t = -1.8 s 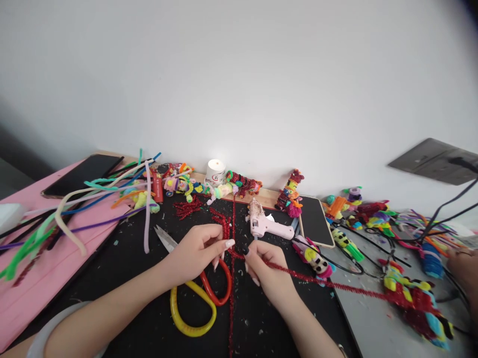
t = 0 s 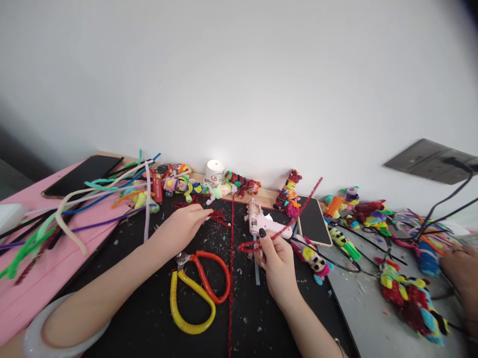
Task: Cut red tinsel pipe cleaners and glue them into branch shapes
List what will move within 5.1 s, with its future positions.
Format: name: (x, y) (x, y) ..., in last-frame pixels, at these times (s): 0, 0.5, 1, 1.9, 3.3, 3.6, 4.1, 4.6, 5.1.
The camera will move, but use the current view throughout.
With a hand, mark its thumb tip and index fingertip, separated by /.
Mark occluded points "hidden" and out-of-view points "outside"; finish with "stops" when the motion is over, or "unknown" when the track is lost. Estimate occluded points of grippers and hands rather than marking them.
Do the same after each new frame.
long red tinsel pipe cleaner: (280, 233) (283, 232) (279, 234) (281, 233) (285, 269) (283, 272) (282, 271) (276, 269) (269, 275)
left hand: (207, 215)/(214, 213) (223, 238)/(227, 226) (234, 259)/(227, 262) (237, 272)/(221, 287) (237, 246)/(230, 253) (237, 244)/(228, 250) (236, 247)/(233, 246) (234, 236)/(226, 242) (233, 235)/(233, 235)
right hand: (262, 233)/(265, 255) (260, 234)/(262, 256) (250, 243)/(253, 265) (243, 250)/(253, 277) (249, 249)/(254, 272) (246, 252)/(253, 276) (243, 254)/(248, 278) (248, 246)/(244, 266) (240, 251)/(233, 267)

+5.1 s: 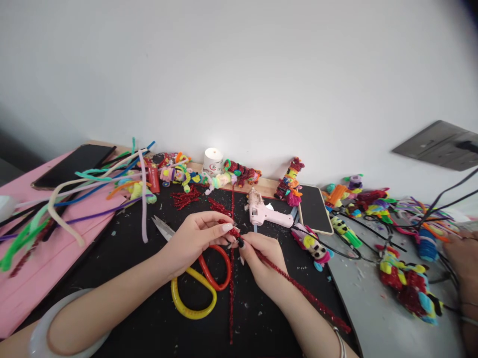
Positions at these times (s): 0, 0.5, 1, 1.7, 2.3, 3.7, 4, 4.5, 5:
long red tinsel pipe cleaner: (270, 264) (262, 246) (259, 244) (257, 245) (257, 255) (235, 271) (249, 252) (248, 242) (246, 240)
left hand: (233, 225)/(233, 225) (231, 236)/(237, 232) (230, 235)/(235, 234) (240, 239)/(243, 240) (235, 225)/(238, 237) (227, 330)/(205, 339) (241, 278)/(223, 283) (236, 252)/(226, 260) (233, 251)/(231, 251)
right hand: (240, 240)/(234, 256) (244, 238)/(236, 257) (244, 239)/(239, 257) (244, 238)/(237, 256) (239, 242)/(241, 263) (225, 281)/(233, 289) (248, 242)/(253, 262) (251, 231)/(253, 253) (250, 232)/(253, 256)

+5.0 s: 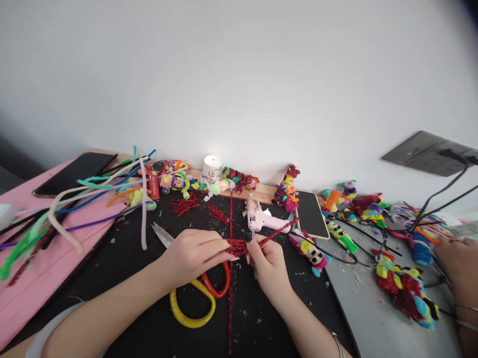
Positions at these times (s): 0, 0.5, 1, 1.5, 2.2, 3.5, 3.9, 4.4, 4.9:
long red tinsel pipe cleaner: (244, 246) (244, 246) (243, 243) (241, 246) (241, 250) (234, 265) (233, 266) (237, 240) (237, 242)
left hand: (232, 256)/(230, 257) (232, 255)/(229, 259) (231, 247)/(230, 240) (232, 250)/(238, 243) (233, 253)/(237, 257) (233, 280)/(235, 284) (236, 277)/(220, 293) (234, 242)/(227, 259) (234, 243)/(236, 240)
right hand: (248, 237)/(251, 261) (248, 237)/(251, 260) (249, 237)/(252, 259) (241, 242)/(244, 261) (245, 244)/(246, 264) (240, 245)/(239, 274) (238, 250)/(239, 275) (246, 242)/(249, 260) (243, 245)/(245, 264)

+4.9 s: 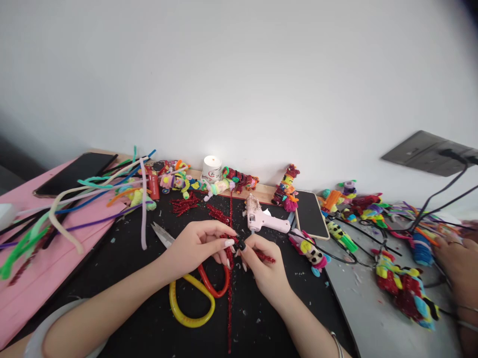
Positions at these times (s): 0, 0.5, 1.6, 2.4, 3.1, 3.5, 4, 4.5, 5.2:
long red tinsel pipe cleaner: (236, 242) (234, 245) (229, 237) (231, 237) (231, 247) (230, 246) (231, 248) (232, 241) (226, 234)
left hand: (233, 242)/(236, 239) (231, 238)/(233, 236) (227, 231)/(231, 224) (221, 225)/(228, 232) (221, 238)/(219, 250) (222, 236)/(216, 250) (217, 236)/(224, 248) (236, 248)/(243, 237) (232, 228)/(232, 240)
right hand: (242, 244)/(244, 264) (243, 244)/(241, 261) (235, 246)/(227, 258) (242, 241)/(244, 263) (242, 244)/(249, 266) (242, 245)/(249, 266) (242, 246)/(245, 267) (243, 246)/(240, 264) (236, 254)/(238, 270)

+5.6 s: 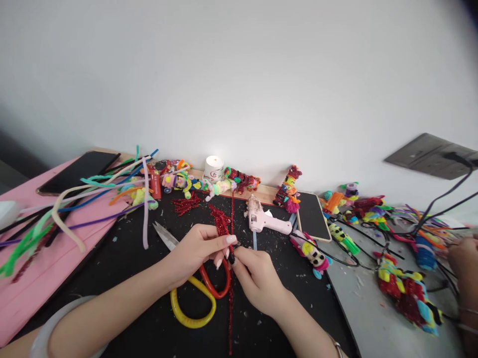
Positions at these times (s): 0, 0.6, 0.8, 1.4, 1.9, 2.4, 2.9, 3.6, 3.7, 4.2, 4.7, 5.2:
long red tinsel pipe cleaner: (226, 235) (229, 248) (232, 258) (241, 249) (242, 247) (241, 246) (240, 244) (241, 247) (241, 249) (241, 244) stops
left hand: (237, 236)/(227, 253) (241, 256)/(225, 267) (242, 277)/(225, 286) (241, 262)/(230, 266) (238, 257)/(235, 260) (237, 257)/(237, 258) (235, 254)/(237, 259) (238, 247)/(231, 256) (237, 246)/(229, 255) (233, 238)/(226, 250) (231, 233)/(224, 246) (237, 244)/(232, 250)
right hand: (234, 259)/(238, 274) (245, 246)/(248, 265) (238, 252)/(243, 272) (252, 240)/(255, 262) (254, 238)/(252, 261) (251, 241)/(248, 261) (252, 241)/(250, 260) (245, 245)/(242, 253) (246, 245)/(244, 254) (248, 244)/(248, 253) (248, 244)/(248, 251) (247, 244)/(243, 248)

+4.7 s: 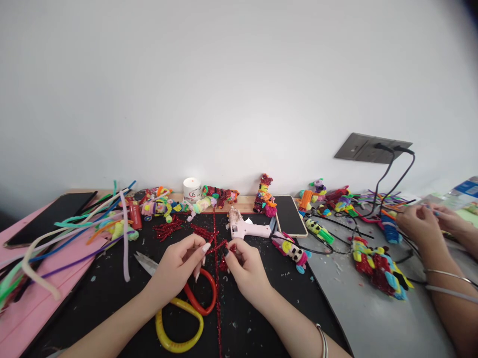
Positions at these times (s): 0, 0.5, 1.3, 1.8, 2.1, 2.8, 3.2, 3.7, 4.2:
long red tinsel pipe cleaner: (218, 252) (219, 250) (215, 244) (213, 239) (205, 228) (158, 197) (153, 196) (182, 210) (185, 213)
scissors with red and yellow handles: (176, 297) (176, 297) (176, 297) (176, 297) (176, 297) (179, 283) (222, 244) (227, 249) (222, 255)
left hand: (209, 246)/(205, 259) (215, 255)/(213, 263) (206, 241)/(202, 254) (204, 238)/(202, 247) (200, 234)/(197, 236) (160, 210)/(155, 213) (156, 206)/(150, 210) (184, 218)/(180, 223) (185, 222)/(182, 225)
right hand: (227, 253)/(227, 260) (226, 253)/(223, 257) (228, 247)/(228, 258) (229, 245)/(229, 255) (231, 246)/(227, 243) (193, 312)/(193, 276) (225, 258)/(225, 252) (232, 235)/(222, 273) (227, 247)/(218, 281)

